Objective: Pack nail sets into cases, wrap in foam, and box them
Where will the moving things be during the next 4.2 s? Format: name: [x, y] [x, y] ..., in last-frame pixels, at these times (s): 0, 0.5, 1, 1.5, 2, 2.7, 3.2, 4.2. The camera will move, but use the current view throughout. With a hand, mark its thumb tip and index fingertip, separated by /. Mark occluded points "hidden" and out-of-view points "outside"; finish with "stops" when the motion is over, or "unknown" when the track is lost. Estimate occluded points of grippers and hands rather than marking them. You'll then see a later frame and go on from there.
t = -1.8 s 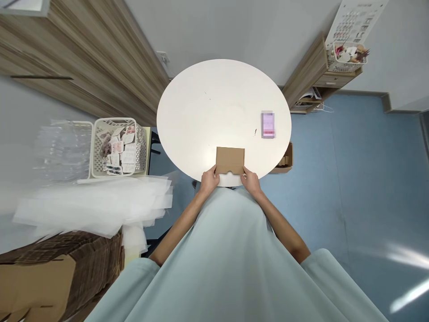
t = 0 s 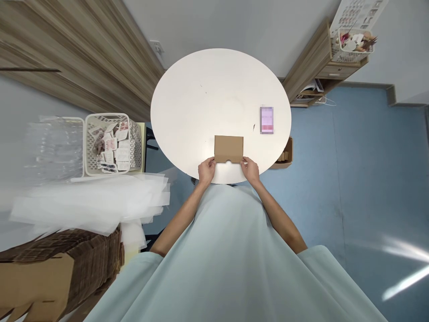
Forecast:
small brown cardboard box: [229, 148] [229, 148] [230, 162] [229, 161] [230, 161] [230, 168] [227, 186] [305, 185]
left hand: [214, 162]/[216, 157] [217, 160]/[216, 152] [212, 160]/[214, 156] [214, 161]/[215, 155] [216, 162]/[215, 157] [217, 175]/[215, 167] [217, 194]/[215, 184] [294, 185]/[290, 178]
right hand: [242, 162]/[240, 158] [241, 159]/[242, 151] [246, 159]/[243, 157] [244, 162]/[243, 155] [243, 162]/[243, 155] [242, 173]/[245, 167] [240, 195]/[242, 192] [320, 198]/[316, 195]

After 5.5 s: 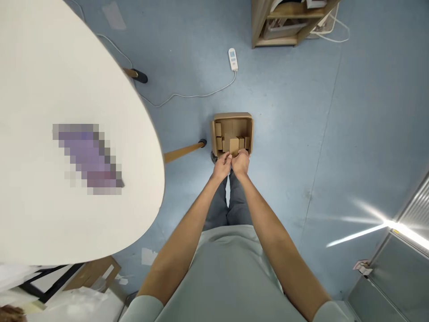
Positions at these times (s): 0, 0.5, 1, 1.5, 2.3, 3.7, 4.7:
small brown cardboard box: [234, 146] [226, 130] [223, 129] [223, 129] [223, 129] hidden hidden
left hand: [231, 155]/[231, 152] [224, 136]/[225, 135] unknown
right hand: [231, 154]/[236, 152] [225, 137]/[228, 135] unknown

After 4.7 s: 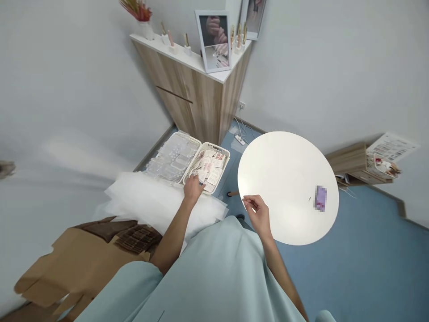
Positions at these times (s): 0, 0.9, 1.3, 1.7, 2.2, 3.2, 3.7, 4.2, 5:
card of teal press-on nails: [200, 183] [225, 178] [282, 197] [295, 202] [291, 201] [280, 202] [281, 208] [283, 206] [289, 205]
left hand: [204, 184]/[199, 177] [228, 174]/[222, 175] [286, 190]/[278, 192] [298, 196]/[294, 192] [295, 197]/[291, 190] [280, 196]/[272, 192] [283, 203]/[276, 200] [279, 198]/[273, 206] [291, 201]/[290, 199]
right hand: [247, 201]/[243, 198] [267, 198]/[265, 196] [290, 206]/[284, 208] [301, 210]/[294, 215] [295, 208]/[290, 214] [289, 210]/[286, 213] [291, 205]/[287, 207] [296, 208]/[291, 211] [293, 213]/[289, 212]

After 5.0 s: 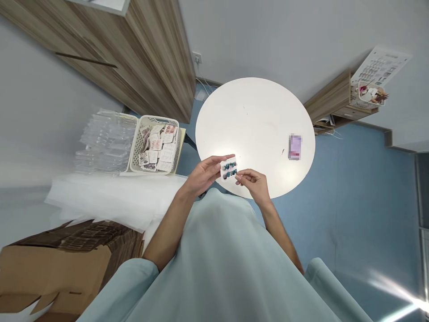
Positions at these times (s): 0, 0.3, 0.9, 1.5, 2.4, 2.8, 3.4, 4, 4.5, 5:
card of teal press-on nails: [229, 168] [229, 167] [228, 164] [230, 165] [232, 173] [215, 169] [214, 168] hidden hidden hidden
left hand: [222, 163]/[228, 161] [224, 162]/[226, 160] [223, 162]/[223, 156] [230, 165]/[226, 160] [228, 170]/[237, 173] [209, 168]/[210, 169] [181, 171]/[184, 169] [118, 164]/[115, 157] [124, 154]/[109, 151] [118, 161]/[92, 154]
right hand: [236, 176]/[236, 175] [233, 174]/[234, 174] [236, 172]/[236, 176] [237, 172]/[239, 177] [229, 182]/[232, 162] [214, 176]/[212, 158] [212, 173]/[210, 157] [173, 167]/[171, 147] [158, 168]/[158, 147] [159, 169]/[160, 148]

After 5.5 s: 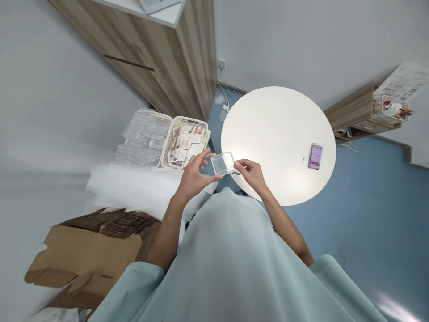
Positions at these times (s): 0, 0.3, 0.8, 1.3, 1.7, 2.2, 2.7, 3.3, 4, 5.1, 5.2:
clear hinged plastic case: [223, 163] [260, 173] [277, 174] [270, 177] [259, 182] [255, 185] [255, 188] [258, 188] [263, 174] [224, 177] [220, 178]
left hand: [223, 176]/[211, 148] [258, 184]/[255, 158] [274, 169]/[272, 175] [274, 182]/[267, 169] [264, 190]/[259, 173] [257, 193]/[255, 175] [258, 197]/[256, 179] [262, 197]/[261, 181] [260, 185]/[260, 171] [221, 179]/[217, 171] [217, 181]/[213, 172]
right hand: [234, 163]/[232, 165] [268, 166]/[265, 170] [283, 179]/[280, 176] [271, 189]/[274, 176] [260, 194]/[261, 181] [254, 196]/[255, 182] [254, 199]/[255, 185] [256, 201]/[255, 178] [273, 181]/[268, 178] [240, 172]/[243, 165] [238, 174]/[241, 166]

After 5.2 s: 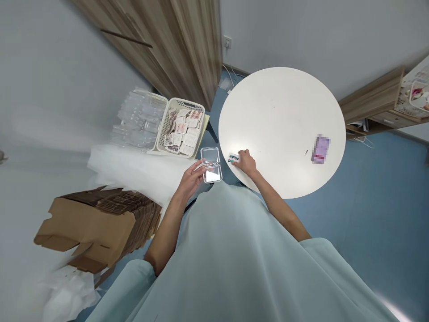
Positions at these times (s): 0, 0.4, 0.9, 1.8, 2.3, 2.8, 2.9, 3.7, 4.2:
card of teal press-on nails: [234, 158] [236, 159] [259, 156] [254, 174] [254, 179] [252, 174] [253, 172] [256, 165] [251, 160]
clear hinged plastic case: [212, 165] [214, 166] [239, 161] [256, 166] [256, 170] [252, 170] [253, 171] [256, 165] [251, 160]
left hand: [207, 168]/[206, 159] [209, 168]/[209, 159] [234, 162]/[235, 154] [251, 164]/[252, 157] [251, 168]/[252, 161] [245, 162]/[248, 161] [244, 158]/[249, 160] [251, 158]/[251, 153] [248, 165]/[242, 158]
right hand: [233, 163]/[238, 155] [237, 162]/[239, 157] [261, 157]/[266, 155] [258, 174]/[256, 169] [269, 154]/[265, 158] [267, 159]/[262, 160] [266, 166]/[261, 165] [263, 171]/[259, 179] [257, 166]/[254, 172]

